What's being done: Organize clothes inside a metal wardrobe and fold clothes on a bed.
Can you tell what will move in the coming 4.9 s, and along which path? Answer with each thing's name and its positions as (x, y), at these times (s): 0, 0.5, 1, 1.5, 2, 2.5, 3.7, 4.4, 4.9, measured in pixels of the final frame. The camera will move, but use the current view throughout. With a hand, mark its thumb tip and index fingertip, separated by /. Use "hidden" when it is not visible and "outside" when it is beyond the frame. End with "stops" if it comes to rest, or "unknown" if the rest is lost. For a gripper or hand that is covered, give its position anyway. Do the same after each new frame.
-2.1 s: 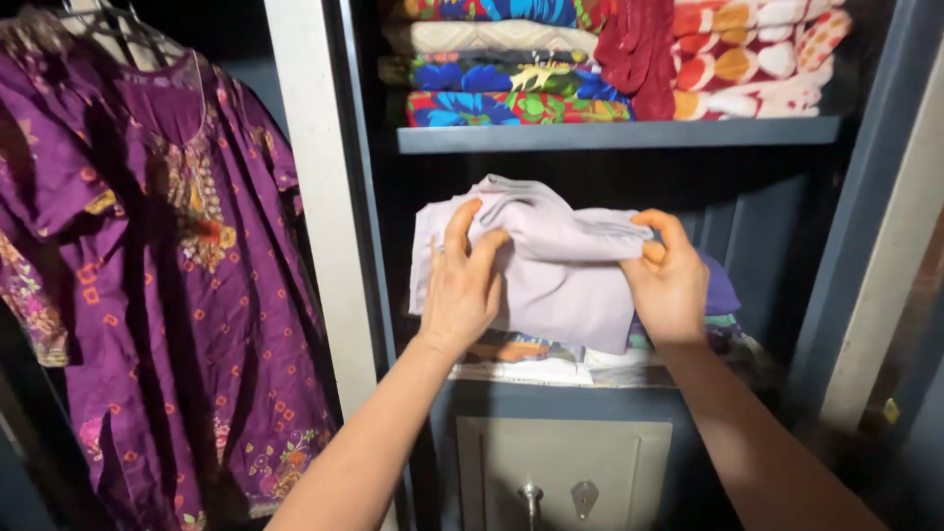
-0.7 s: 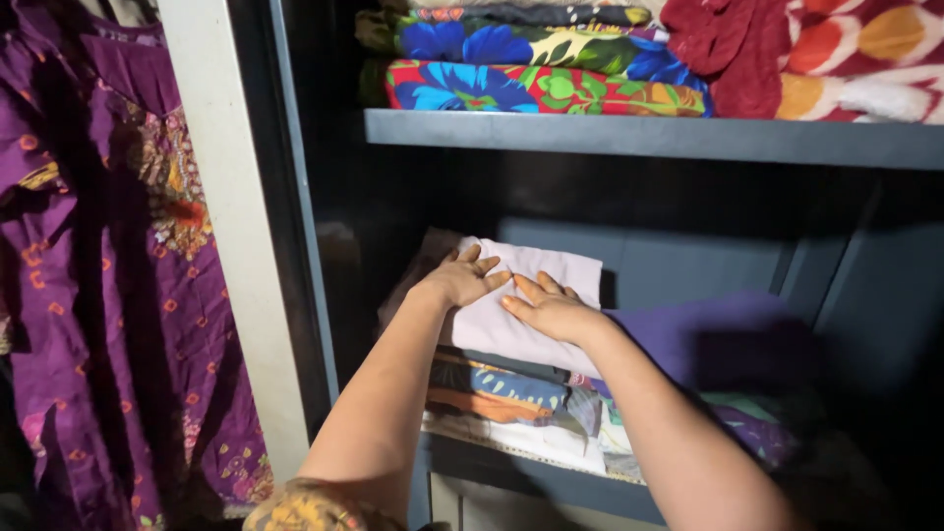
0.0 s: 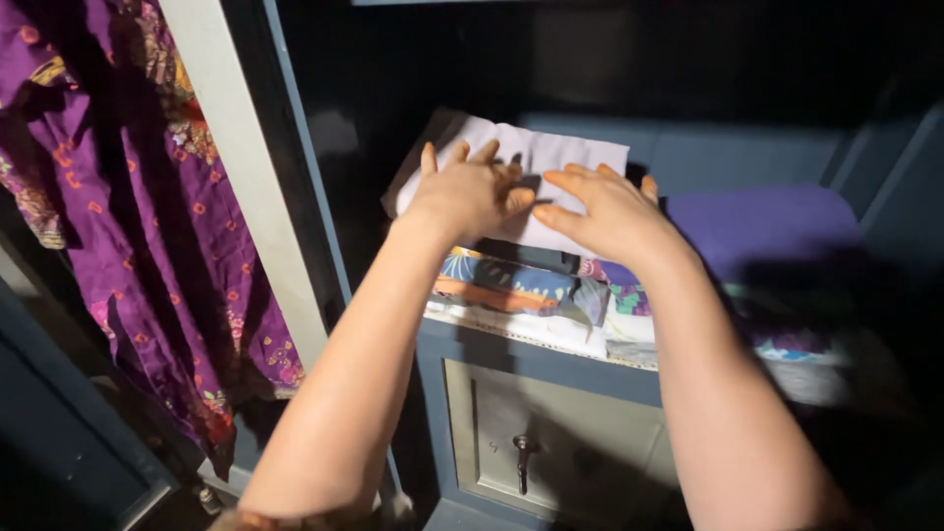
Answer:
left hand: (532, 199)/(519, 172) (597, 285)/(597, 251) (746, 506)/(781, 423) unknown
right hand: (541, 216)/(553, 176) (624, 315)/(644, 268) outside/(834, 504) unknown

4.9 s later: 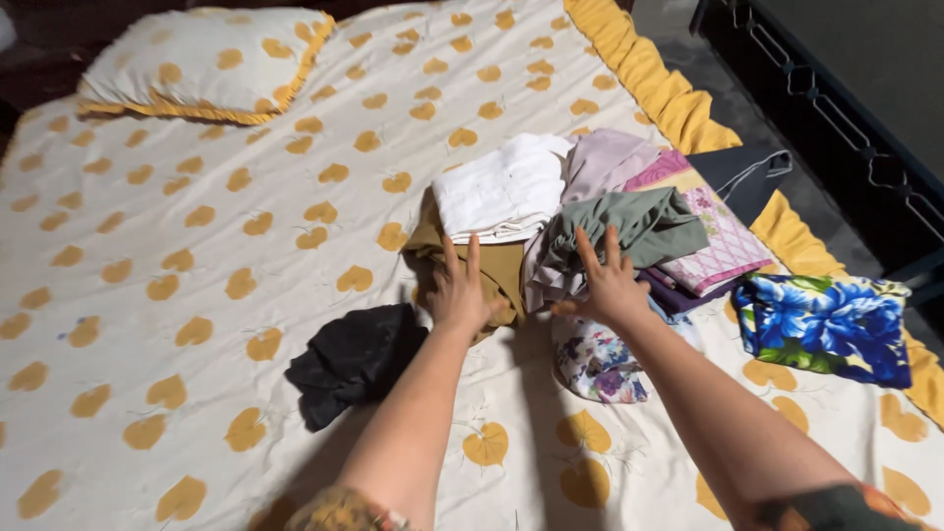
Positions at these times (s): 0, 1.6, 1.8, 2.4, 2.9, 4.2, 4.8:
mustard brown garment: (479, 276) (438, 464) (322, 432) outside stops
white garment: (501, 189) (445, 377) (330, 357) (409, 424) stops
gray-green garment: (627, 229) (564, 488) (453, 475) outside outside outside outside
mauve shirt: (597, 170) (555, 315) (481, 349) (313, 407) stops
white and purple floral scarf: (608, 358) hidden outside outside outside outside outside
left hand: (507, 306)/(472, 232) (388, 468)/(400, 435) (230, 469)/(241, 423) outside outside outside outside
right hand: (558, 320)/(579, 231) (486, 511)/(478, 469) (383, 508)/(395, 445) outside outside outside outside

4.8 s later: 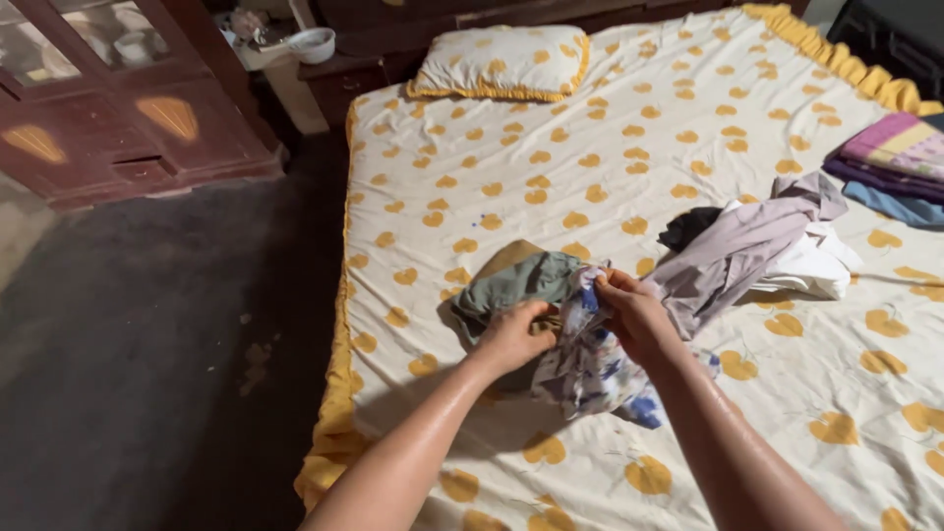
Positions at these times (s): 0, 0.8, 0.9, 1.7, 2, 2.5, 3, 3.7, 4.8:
white and purple floral scarf: (605, 354) (411, 423) (407, 417) (352, 280) (334, 230) (368, 158) (436, 99) (490, 100) (459, 76)
left hand: (551, 333)/(545, 310) (381, 393)/(397, 378) (371, 378)/(391, 363) (339, 198)/(352, 196) (337, 134)/(350, 134) (364, 75)/(374, 76) (443, 19)/(451, 21) (495, 36)/(505, 44) outside
right hand: (598, 280)/(589, 283) (452, 350)/(446, 346) (453, 350)/(448, 346) (390, 178)/(392, 180) (353, 162)/(370, 162) (404, 105)/(416, 107) (488, 8)/(493, 11) (527, 18)/(527, 25) (495, 1)/(496, 11)

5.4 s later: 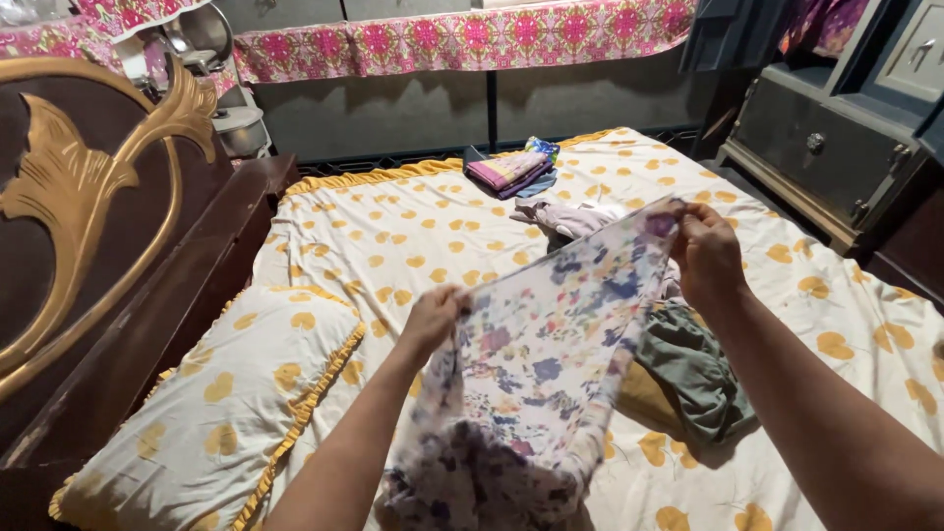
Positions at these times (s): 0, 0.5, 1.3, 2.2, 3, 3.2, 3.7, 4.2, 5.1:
white and purple floral scarf: (531, 369) (550, 409) (556, 385) (573, 411) (606, 402) (599, 382) (594, 408) (591, 388) (609, 381)
left hand: (466, 298)/(473, 305) (576, 272)/(561, 268) (489, 295)/(495, 299) (553, 268)/(561, 299) (579, 313)/(571, 309) (530, 339)/(523, 341) (583, 310)/(582, 303) (547, 334)/(539, 338) (594, 282)/(584, 282)
right hand: (678, 210)/(669, 208) (585, 276)/(579, 274) (678, 229)/(672, 225) (597, 290)/(592, 290) (622, 262)/(614, 258) (663, 219)/(653, 221) (592, 322)/(586, 312) (626, 255)/(622, 268) (588, 298)/(580, 289)

